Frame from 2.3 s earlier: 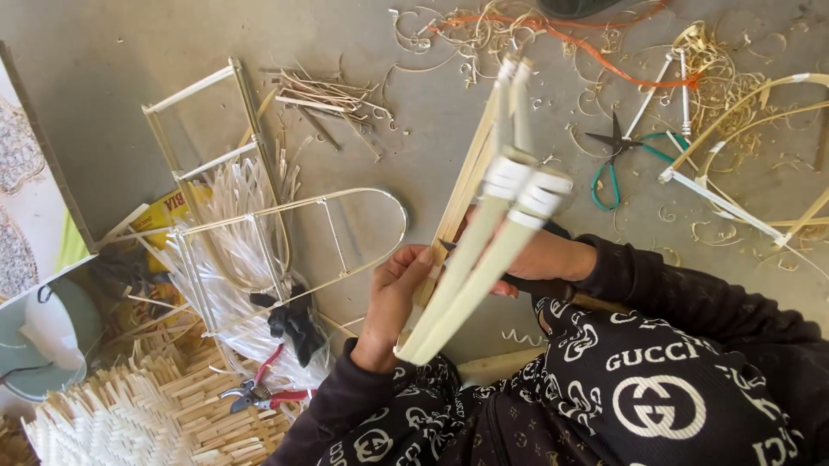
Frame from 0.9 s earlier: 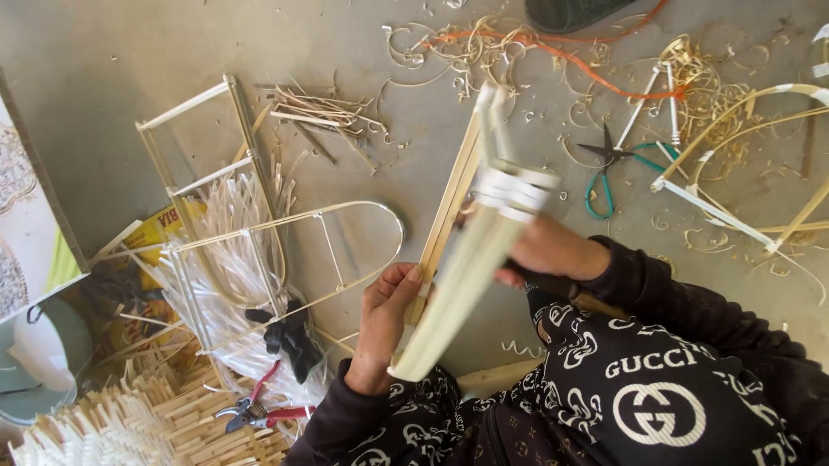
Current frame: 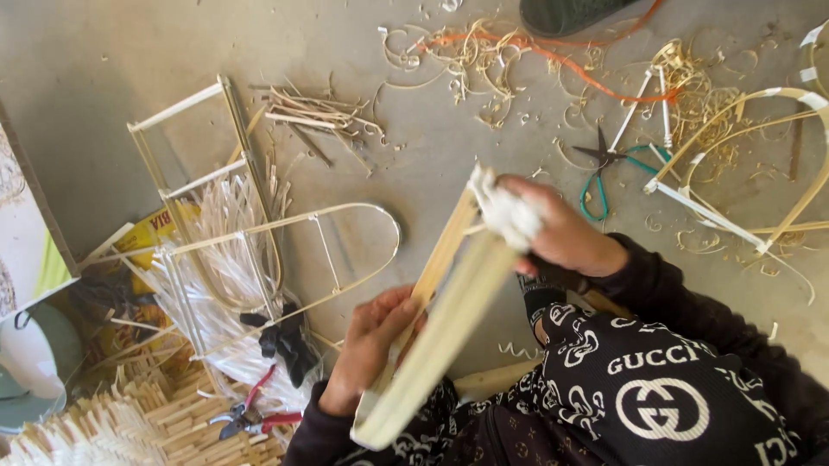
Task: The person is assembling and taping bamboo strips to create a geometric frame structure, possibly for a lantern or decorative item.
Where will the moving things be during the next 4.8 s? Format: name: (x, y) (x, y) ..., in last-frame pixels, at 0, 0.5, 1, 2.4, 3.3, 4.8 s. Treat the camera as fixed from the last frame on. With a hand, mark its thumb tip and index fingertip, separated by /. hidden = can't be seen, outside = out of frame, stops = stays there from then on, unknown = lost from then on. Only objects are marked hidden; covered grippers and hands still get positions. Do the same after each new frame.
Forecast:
U-shaped bamboo frame with white-wrapped crossbars: (440, 304) (474, 284) (453, 318) (334, 178) (345, 204) (396, 286)
knife with dark blade and wooden handle: (563, 280) (537, 295) (575, 287) (556, 245) (524, 261) (524, 284)
left hand: (412, 304)/(430, 296) (417, 285)/(436, 273) (410, 316)/(429, 306) (321, 248)/(319, 227) (355, 286)/(316, 256) (388, 275)/(398, 258)
right hand: (486, 234)/(486, 243) (449, 270)/(436, 258) (503, 236)/(486, 218) (496, 193)/(503, 149) (481, 218)/(446, 183) (427, 249)/(411, 242)

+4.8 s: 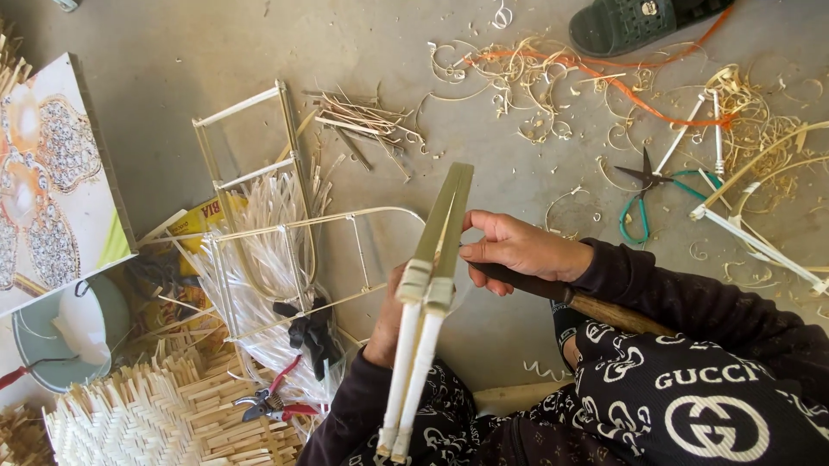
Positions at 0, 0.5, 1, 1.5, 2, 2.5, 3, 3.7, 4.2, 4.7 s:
U-shaped bamboo frame with white-wrapped crossbars: (427, 285) (426, 293) (425, 287) (457, 272) (430, 262) (434, 263) (448, 243) (435, 216) (426, 222) (471, 233)
knife with dark blade and wooden handle: (557, 293) (554, 293) (564, 282) (554, 298) (556, 300) (560, 298) (558, 299) (566, 289) (572, 281) (551, 311)
left hand: (421, 273)/(431, 259) (430, 286)/(436, 268) (442, 284)/(461, 273) (443, 265)/(459, 258) (443, 273)/(456, 264) (446, 273)/(458, 268) (441, 279)/(458, 272) (451, 283)/(463, 278) (459, 293)/(470, 272) (446, 277)/(467, 271)
right hand: (463, 250)/(447, 243) (467, 258)/(443, 244) (477, 233)/(460, 212) (461, 268)/(445, 266) (468, 259)/(452, 256) (467, 256)/(458, 259) (463, 272)/(448, 264) (559, 242)/(569, 242) (482, 234)/(471, 228) (464, 284)/(454, 294)

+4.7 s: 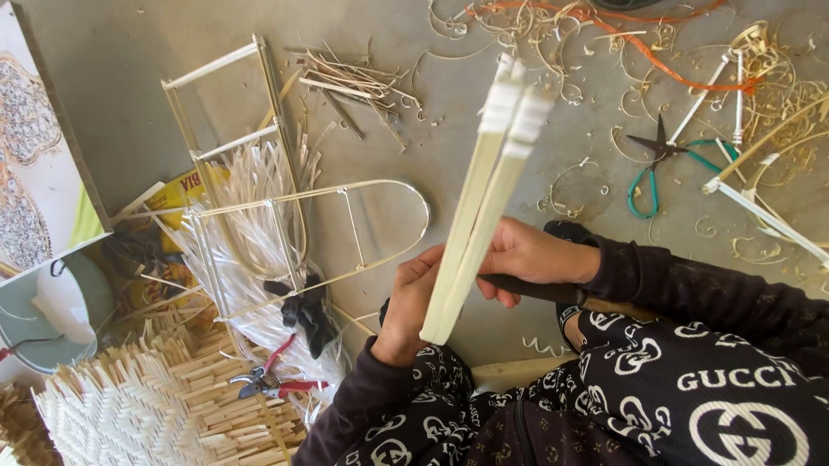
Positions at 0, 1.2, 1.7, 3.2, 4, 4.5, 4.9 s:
U-shaped bamboo frame with white-wrapped crossbars: (477, 207) (485, 238) (471, 266) (484, 262) (491, 277) (470, 309) (454, 314)
knife with dark blade and wooden handle: (563, 294) (586, 274) (656, 231) (562, 292) (562, 295) (574, 285) (622, 278)
left hand: (449, 256)/(471, 249) (440, 281)/(451, 273) (426, 300)/(438, 297) (442, 278)/(464, 272) (440, 287)/(458, 280) (430, 313)/(452, 304) (422, 320)/(444, 318)
right hand: (469, 264)/(457, 274) (467, 257)/(462, 260) (524, 192)/(514, 193) (475, 267)/(471, 271) (466, 279)/(454, 254) (495, 254)/(485, 245) (510, 228)/(498, 219)

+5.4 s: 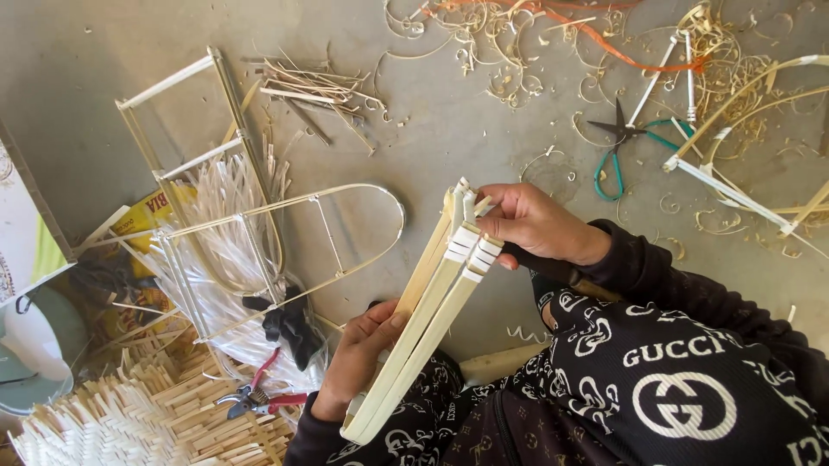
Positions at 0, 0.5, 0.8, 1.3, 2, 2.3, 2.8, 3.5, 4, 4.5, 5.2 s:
U-shaped bamboo frame with white-wrapped crossbars: (425, 308) (413, 282) (424, 240) (323, 232) (394, 257) (473, 291) (434, 324) (452, 355) (457, 357) (441, 362) (415, 374)
knife with dark blade and wooden handle: (557, 269) (504, 225) (476, 207) (505, 170) (516, 158) stops
left hand: (400, 317)/(420, 307) (400, 312)/(419, 299) (415, 303)/(428, 280) (405, 275)/(419, 256) (400, 235)/(417, 242) (446, 233)/(454, 200) (408, 214)/(419, 188) (434, 253)/(446, 228) (441, 261)/(448, 238) (436, 248)/(444, 223) (421, 252)/(444, 226)
right hand: (475, 224)/(455, 217) (486, 244)/(490, 201) (469, 222)/(447, 177) (481, 185)/(471, 148) (538, 150)/(519, 119) (468, 191)/(459, 191) (477, 191)/(454, 158) (476, 229)/(454, 220) (478, 248)/(455, 235) (468, 229)/(461, 219) (466, 235)/(454, 227)

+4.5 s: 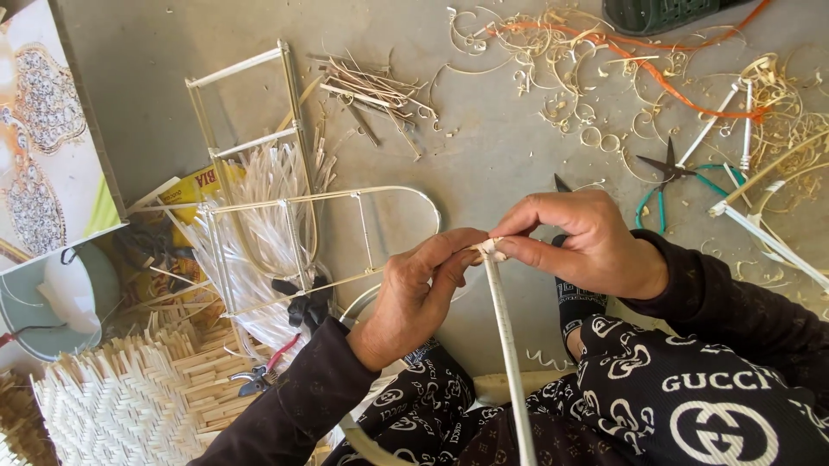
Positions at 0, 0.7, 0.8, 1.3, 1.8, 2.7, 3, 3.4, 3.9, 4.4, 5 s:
U-shaped bamboo frame with white-wrapped crossbars: (460, 369) (432, 377) (431, 378) (436, 380) (438, 381) (450, 377) (453, 374) (448, 370) (447, 368) (451, 377) (456, 374)
left hand: (472, 258)/(483, 235) (456, 260)/(481, 239) (455, 257)/(480, 240) (462, 262)/(480, 245) (456, 269)/(461, 256) (488, 315)/(485, 279) (501, 294)/(493, 273) (499, 300)/(491, 293) (486, 292)/(478, 289) (509, 317)/(506, 299) (521, 315)/(519, 298)
right hand: (506, 245)/(501, 234) (502, 250)/(494, 240) (504, 255)/(498, 244) (507, 254)/(518, 256) (505, 256)/(487, 251) (497, 270)/(494, 262) (488, 267)/(483, 257) (528, 265)/(528, 256) (570, 302)/(562, 292) (517, 167)/(491, 164) (533, 243)/(546, 235)

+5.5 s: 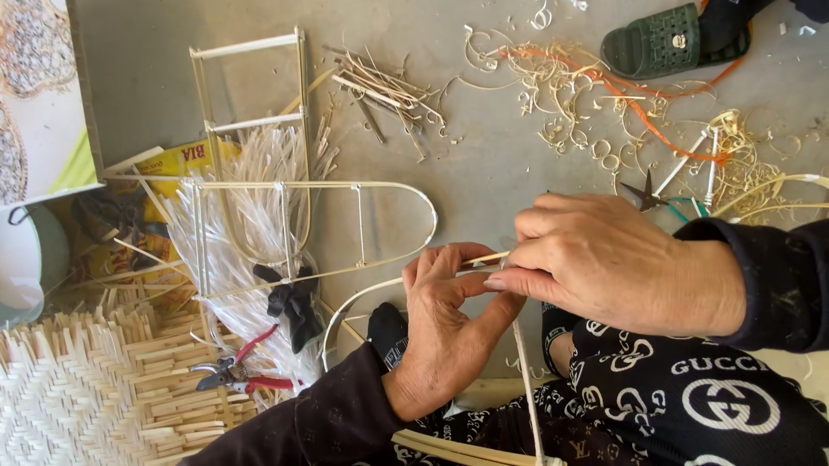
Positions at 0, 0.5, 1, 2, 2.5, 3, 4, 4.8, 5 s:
U-shaped bamboo frame with white-wrapped crossbars: (453, 369) (453, 367) (446, 371) (459, 371) (451, 356) (374, 354) (356, 376) (362, 360) (363, 356)
left hand: (520, 297)/(512, 282) (510, 292)/(501, 281) (519, 297)/(515, 278) (508, 282)/(506, 274) (454, 252)/(461, 231) (394, 248)/(403, 237) (377, 272)/(381, 256) (368, 251)/(368, 239) (367, 249)/(371, 232)
right hand: (501, 293)/(513, 275) (505, 280)/(502, 263) (498, 265)/(489, 257) (493, 273)/(495, 257) (457, 207)/(466, 201) (412, 210)/(416, 209) (366, 214)/(376, 216) (408, 187)/(404, 190) (423, 192)/(418, 192)

